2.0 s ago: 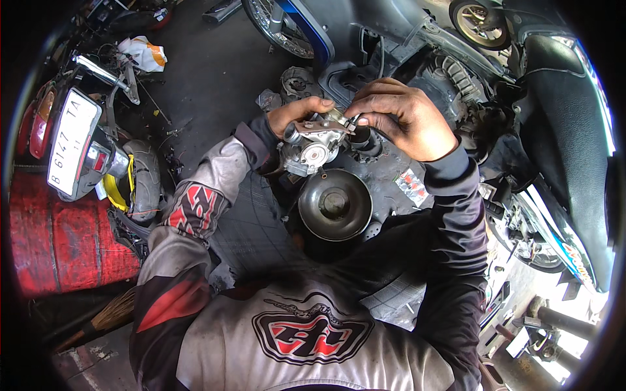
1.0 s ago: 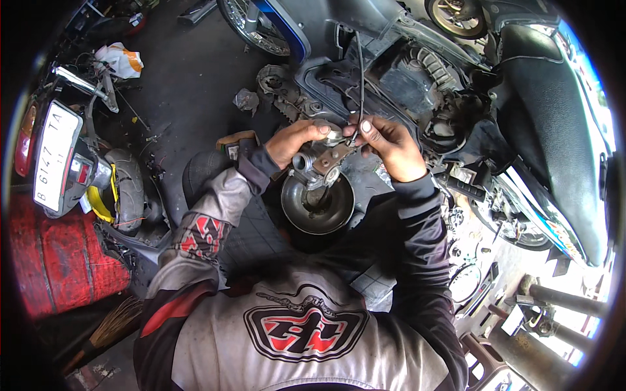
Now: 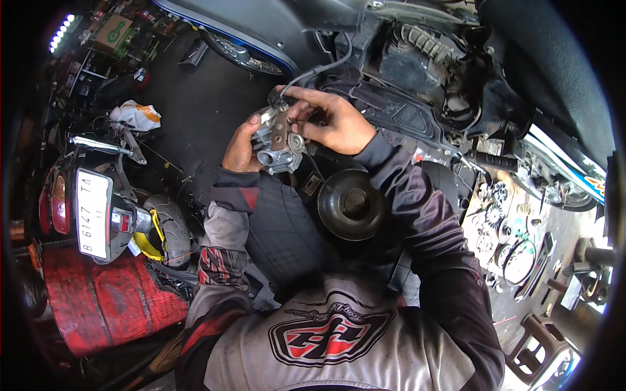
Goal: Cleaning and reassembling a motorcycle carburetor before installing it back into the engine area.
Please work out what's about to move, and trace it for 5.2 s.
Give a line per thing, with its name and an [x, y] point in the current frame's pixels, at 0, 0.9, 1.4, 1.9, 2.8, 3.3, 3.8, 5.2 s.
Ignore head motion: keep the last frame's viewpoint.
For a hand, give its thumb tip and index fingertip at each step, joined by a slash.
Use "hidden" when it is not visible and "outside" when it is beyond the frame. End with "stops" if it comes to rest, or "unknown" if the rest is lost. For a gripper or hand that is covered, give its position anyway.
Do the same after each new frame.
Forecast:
silver metal carburetor: [278, 140] [281, 142] [285, 149] [314, 149] [319, 148] [315, 147] [314, 146] [312, 141]
black throttle cable: [307, 74] [309, 76] [307, 79] [325, 72] [325, 76] [322, 74] [322, 71] [323, 69]
left hand: [257, 115]/[280, 111] [254, 113]/[282, 113] [263, 128]/[272, 108] [314, 96]/[321, 96] [314, 108]/[323, 109] [311, 109]/[318, 107] [308, 109]/[315, 106] [303, 104]/[310, 96]
right hand: [305, 125]/[285, 89] [294, 117]/[284, 98] [294, 129]/[283, 107] [314, 133]/[321, 116] [321, 135]/[324, 125] [315, 131]/[317, 123] [317, 127]/[317, 120] [324, 125]/[319, 115]

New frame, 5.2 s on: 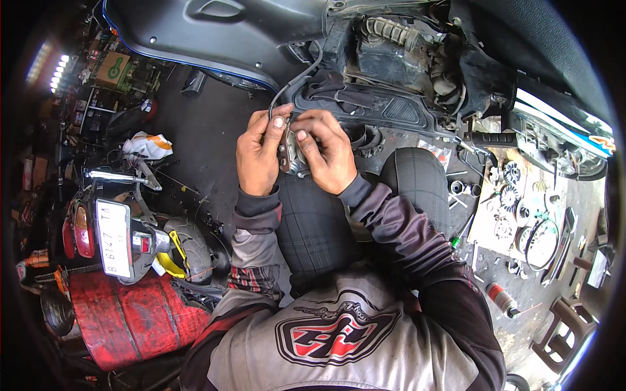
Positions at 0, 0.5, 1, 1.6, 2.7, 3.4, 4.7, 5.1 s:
silver metal carburetor: [294, 152] [288, 158] [292, 149] [299, 151] [297, 148] [307, 151] [303, 155] [315, 146]
black throttle cable: [291, 82] [286, 93] [291, 79] [292, 87] [288, 85] [289, 86] [288, 87] [307, 83]
left hand: [279, 119]/[287, 110] [264, 122]/[280, 122] [273, 116]/[284, 116] [283, 124]/[288, 124] [287, 120]/[288, 123] [286, 117]/[293, 121] [284, 121]/[290, 122] [313, 111]/[312, 114]
right hand: [302, 135]/[297, 127] [292, 142]/[293, 134] [301, 132]/[301, 130] [308, 128]/[306, 129] [303, 123]/[300, 130] [314, 139]/[313, 129] [303, 133]/[301, 130] [299, 177]/[322, 119]

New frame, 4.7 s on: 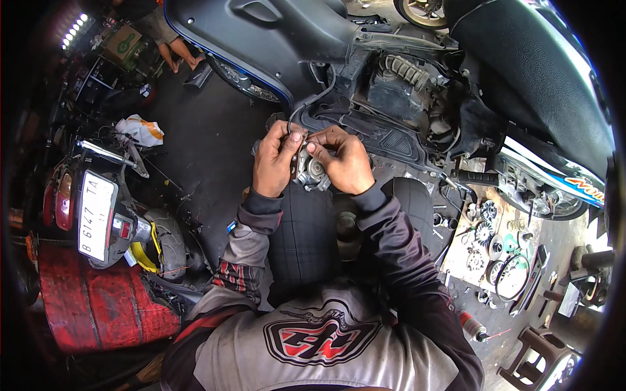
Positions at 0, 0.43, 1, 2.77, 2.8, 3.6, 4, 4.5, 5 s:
silver metal carburetor: [309, 166] [321, 160] [403, 122] [416, 137] [415, 137] [396, 148] [379, 147] [353, 151] [359, 154]
black throttle cable: [309, 102] [326, 102] hidden hidden hidden hidden hidden hidden hidden
left hand: [300, 132]/[303, 134] [326, 129]/[324, 131] [374, 108]/[404, 120] [409, 137]/[421, 130] [405, 136]/[418, 130] [379, 128]/[395, 125] [355, 130]/[366, 122] [330, 133]/[343, 117] [338, 132]/[350, 118]
right hand: [313, 146]/[311, 143] [302, 186]/[333, 137] [436, 112]/[412, 89] [436, 106]/[439, 105] [433, 103]/[434, 103] [488, 174]/[484, 169] [444, 270]/[445, 270] [405, 266]/[406, 264] [403, 279]/[405, 279]

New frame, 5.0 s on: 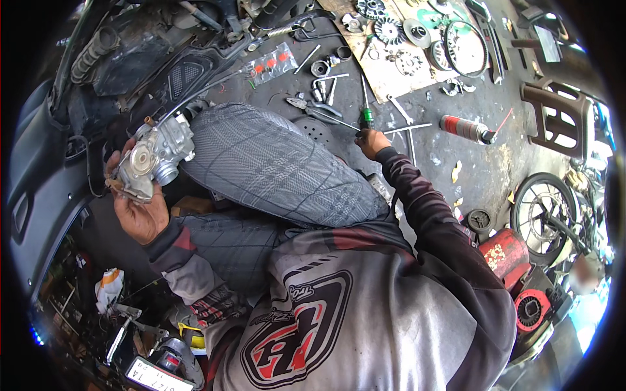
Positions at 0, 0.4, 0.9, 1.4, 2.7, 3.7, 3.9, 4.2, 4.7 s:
silver metal carburetor: [155, 156] [162, 153] [157, 154] [155, 159] [163, 150] [164, 138] stops
black throttle cable: hidden hidden [88, 175] [84, 178] [86, 166] [91, 155] [93, 153] [97, 151] [96, 148]
silver combination wrench: [400, 109] [401, 105] [382, 88] [82, 339] [48, 191] [60, 243] [60, 189] [73, 150] [75, 273]
left hand: [115, 190]/[113, 152] [133, 186]/[126, 148] [149, 174]/[128, 143] [104, 179]/[130, 144] [108, 156]/[140, 121] [104, 142]/[138, 111] [110, 138]/[138, 112] [116, 136]/[142, 113] [107, 137]/[142, 105]
right hand: [357, 141]/[359, 137] [402, 109]/[406, 103] [390, 85]/[390, 82] [170, 194]/[160, 172] [53, 110]/[76, 112] [71, 167]/[87, 145] [60, 115]/[93, 114] [68, 78]/[98, 93] [104, 185]/[112, 146]

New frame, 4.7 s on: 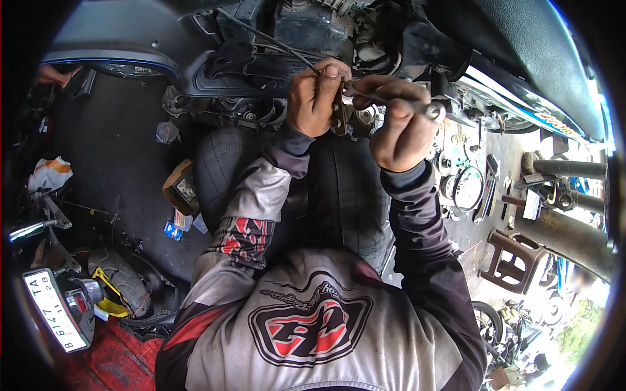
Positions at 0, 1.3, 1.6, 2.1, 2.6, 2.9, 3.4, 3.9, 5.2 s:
silver metal carburetor: [356, 112] [368, 111] [362, 122] [365, 115] [360, 109] [344, 105] [334, 88] [334, 104] [325, 87]
black throttle cable: [291, 51] [304, 53] [301, 59] [296, 48] [284, 39] [288, 29] [269, 13] [263, 36] [276, 28]
silver combination wrench: [391, 102] [375, 60] [370, 67] [363, 79] [429, 144] [392, 183] hidden hidden hidden
left hand: [335, 65]/[347, 78] [352, 71]/[350, 84] [353, 79]/[351, 86] [354, 78]/[353, 83] [342, 59]/[346, 75] [336, 47]/[331, 67] [317, 18]/[317, 52] [325, 62]/[331, 67] [342, 60]/[332, 54]
right hand: [395, 103]/[387, 90] [387, 12]/[386, 8] [373, 11]/[363, 23] [376, 2]/[375, 17] [414, 137]/[423, 136] [381, 184]/[391, 187] [354, 130]/[362, 69] [364, 51]/[360, 46] [413, 18]/[420, 23]

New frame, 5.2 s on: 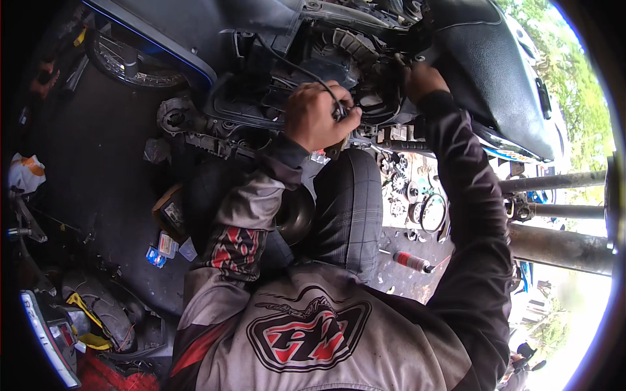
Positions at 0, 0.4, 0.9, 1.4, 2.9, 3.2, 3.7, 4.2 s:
silver metal carburetor: [337, 132] [366, 118] [375, 110] [379, 110] [365, 99] [348, 100] [357, 77] [353, 74]
black throttle cable: [301, 70] [347, 57] [358, 45] [370, 51] [351, 37] [336, 41] [335, 16] [332, 18]
gray rubber fuel hose: [403, 63] [401, 73] [405, 85] [400, 94] [386, 64] [378, 49] [375, 53] [369, 54]
left hand: [355, 110]/[347, 103] [384, 90]/[386, 74] [396, 81]/[406, 70] [402, 82]/[403, 81] [379, 62]/[384, 59] [361, 64]/[361, 61] [357, 35]/[361, 34] [356, 33]/[357, 34]
right hand: [406, 71]/[410, 75] [409, 90]/[402, 90] [414, 99]/[401, 94] [401, 107]/[395, 105] [394, 68]/[387, 58] [381, 63]/[380, 52] [381, 65]/[365, 53] [372, 62]/[368, 57]

